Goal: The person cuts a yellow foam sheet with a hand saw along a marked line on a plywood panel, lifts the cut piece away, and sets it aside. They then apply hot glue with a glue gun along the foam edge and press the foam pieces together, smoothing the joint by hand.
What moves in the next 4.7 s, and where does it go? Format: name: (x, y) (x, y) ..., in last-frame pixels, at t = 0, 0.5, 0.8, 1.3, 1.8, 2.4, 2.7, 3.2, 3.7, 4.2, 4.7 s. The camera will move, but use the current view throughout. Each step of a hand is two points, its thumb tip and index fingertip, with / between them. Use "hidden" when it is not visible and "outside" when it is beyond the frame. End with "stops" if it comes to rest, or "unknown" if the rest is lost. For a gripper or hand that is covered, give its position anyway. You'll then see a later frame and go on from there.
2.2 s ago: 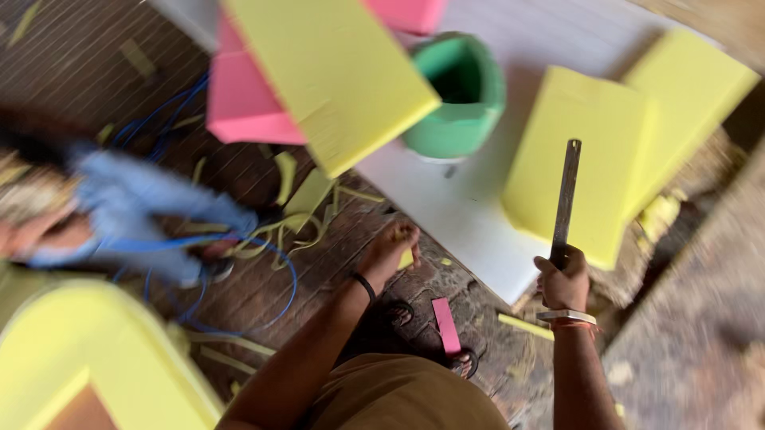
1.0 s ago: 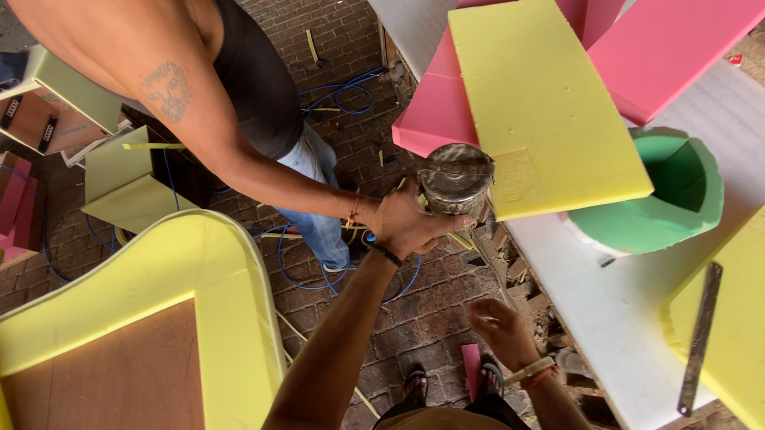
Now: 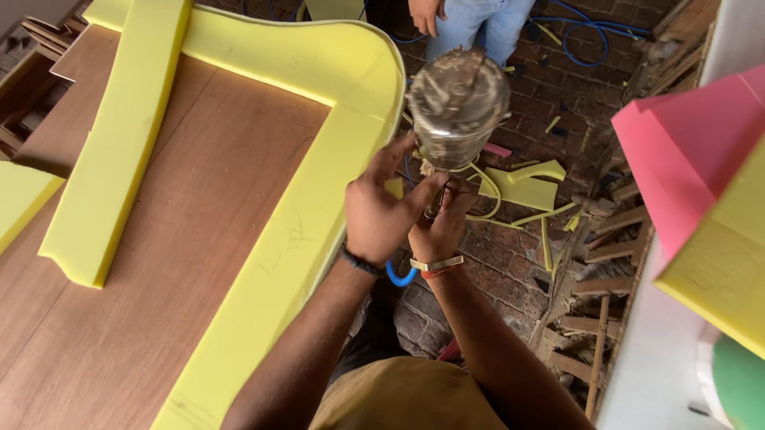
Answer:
metal glue spray gun with blue hose: (454, 125) (384, 62) (364, 37) (343, 12) outside (237, 23) (241, 97) (281, 137) (260, 138) (276, 135) (265, 135)
small yellow foam triangle: (393, 188) (278, 186) (285, 186) (315, 178) (315, 160) hidden hidden hidden (386, 106) stops
left hand: (443, 177)/(409, 136) (292, 174)/(295, 171) (297, 174)/(299, 171) (327, 163)/(323, 163) (325, 144)/(321, 147) (353, 127)/(360, 133) (361, 123)/(372, 125) (364, 120)/(372, 110) stops
right hand: (408, 196)/(450, 180) (363, 127)/(371, 103) (367, 91)/(363, 83) (373, 44)/(357, 52) (343, 5)/(327, 16) (280, 6)/(272, 32) (271, 63)/(261, 89) (289, 96)/(289, 124) (282, 99)/(278, 125) (284, 93)/(285, 118) (282, 95)/(278, 120)

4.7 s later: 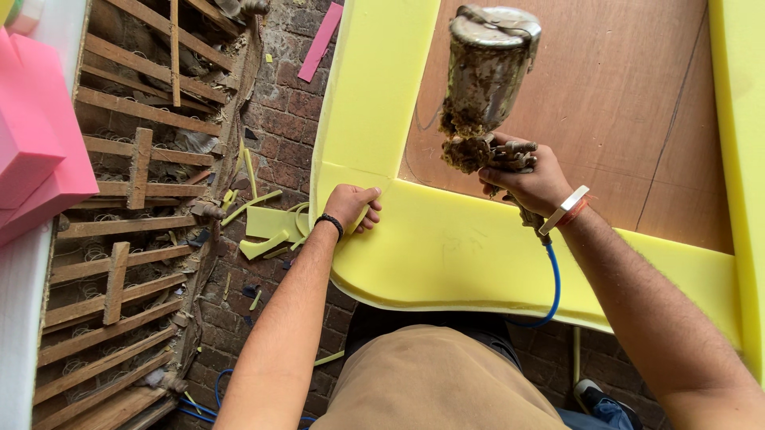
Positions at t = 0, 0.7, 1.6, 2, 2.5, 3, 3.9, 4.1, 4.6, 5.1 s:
metal glue spray gun with blue hose: (484, 96) (487, 109) (492, 232) outside outside (15, 271) outside outside outside outside
small yellow foam triangle: (359, 217) (356, 216) (351, 199) (355, 154) (366, 160) (330, 196) outside outside outside outside
left hand: (378, 190)/(375, 208) (375, 189)/(372, 207) (386, 194)/(371, 202) (386, 167)/(372, 168) (384, 190)/(376, 181) (323, 181)/(337, 215) outside/(160, 16) outside outside/(156, 8) outside
right hand: (483, 172)/(480, 137) (485, 183)/(483, 146) (464, 280)/(485, 252) (363, 416)/(408, 384) (248, 380)/(268, 397) (158, 235)/(151, 246) outside outside outside outside

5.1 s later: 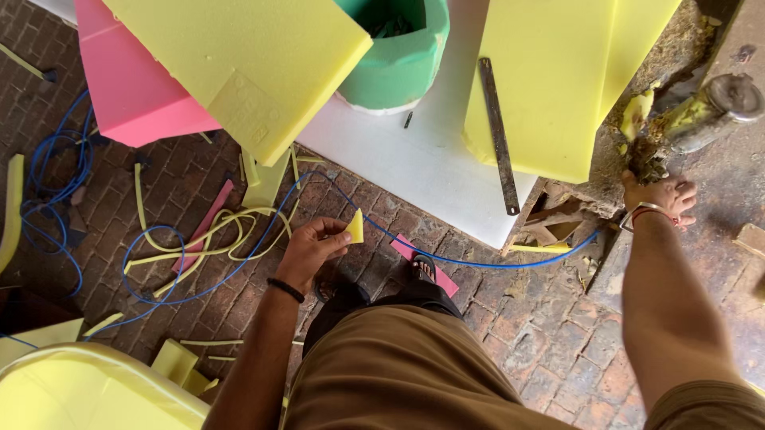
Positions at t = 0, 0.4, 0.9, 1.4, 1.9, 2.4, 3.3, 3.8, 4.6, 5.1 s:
metal glue spray gun with blue hose: (691, 125) (654, 149) hidden hidden hidden hidden hidden hidden hidden hidden
small yellow foam triangle: (355, 228) (317, 230) (135, 394) outside outside outside outside (110, 428) outside outside
left hand: (347, 235)/(345, 230) (315, 235)/(317, 231) (170, 381)/(176, 379) outside (145, 422)/(156, 420) (143, 411)/(154, 409) (140, 407)/(152, 407) (155, 411)/(152, 412) (134, 381)/outside (125, 380)/outside
right hand: (615, 171)/(696, 172) (417, 208)/(416, 193) (192, 334)/(181, 332) (131, 387)/(125, 388) (107, 398)/(105, 402) (110, 392)/(111, 395) stops

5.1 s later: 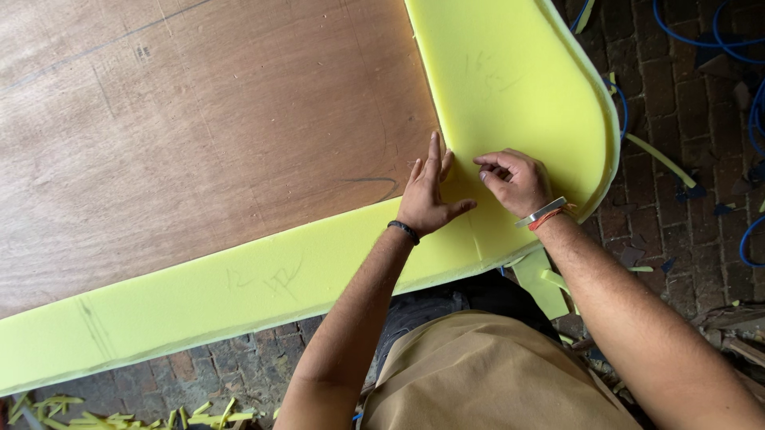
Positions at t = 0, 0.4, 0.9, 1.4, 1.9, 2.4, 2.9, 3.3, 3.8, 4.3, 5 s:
left hand: (476, 201)/(429, 133) (443, 208)/(418, 149) (453, 187)/(422, 136) (448, 183)/(432, 146) (424, 177)/(405, 153) (438, 220)/(406, 180) (441, 222)/(405, 178) (414, 228)/(393, 191) (285, 281)/(242, 264) (260, 289)/(221, 277) (218, 309)/(185, 302)
right hand: (484, 174)/(478, 162) (484, 174)/(477, 162) (483, 175)/(476, 162) (475, 200)/(462, 183) (476, 191)/(477, 159) (528, 179)/(547, 140) (518, 171)/(573, 119) (526, 162)/(570, 116) (391, 256)/(394, 216) (325, 268)/(312, 227) (231, 292)/(198, 260)

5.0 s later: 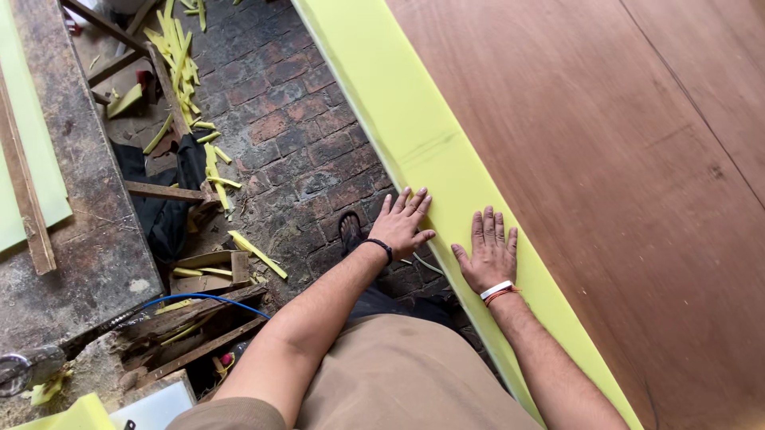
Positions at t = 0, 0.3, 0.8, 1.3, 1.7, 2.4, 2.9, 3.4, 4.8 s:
left hand: (434, 234)/(428, 195) (411, 188)/(410, 152) (442, 177)/(463, 143) (435, 170)/(450, 149) (429, 169)/(447, 146) (430, 128)/(449, 120) (434, 123)/(444, 121) (435, 125)/(442, 122) (475, 98)/(501, 147)
right hand: (454, 243)/(480, 208) (439, 213)/(476, 185) (424, 189)/(460, 157) (424, 183)/(453, 157) (419, 180)/(449, 155) (418, 160)/(456, 163) (416, 167)/(449, 162) (420, 176)/(450, 169) (495, 102)/(466, 105)

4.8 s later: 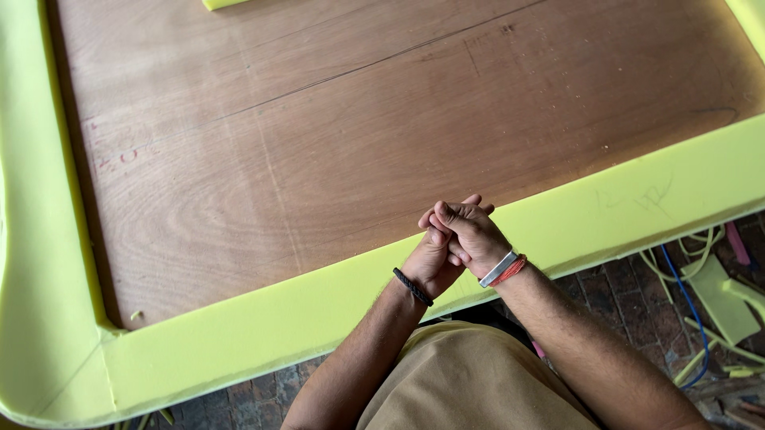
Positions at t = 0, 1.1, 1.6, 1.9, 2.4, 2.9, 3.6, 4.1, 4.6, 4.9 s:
left hand: (440, 219)/(478, 199) (322, 246)/(347, 227) (359, 295)/(371, 294) (279, 347)/(290, 325) (135, 400)/(154, 348) (113, 324)/(114, 281) (114, 323)/(113, 282) (133, 331)/(116, 286) (153, 348)/(138, 299) (153, 353)/(138, 300)
right hand: (445, 200)/(433, 225) (323, 241)/(319, 254) (332, 291)/(329, 307) (249, 345)/(250, 338) (155, 341)/(187, 312) (136, 368)/(155, 331) (137, 367)/(159, 331) (131, 378)/(151, 338) (169, 357)/(194, 319) (170, 358)/(197, 320)

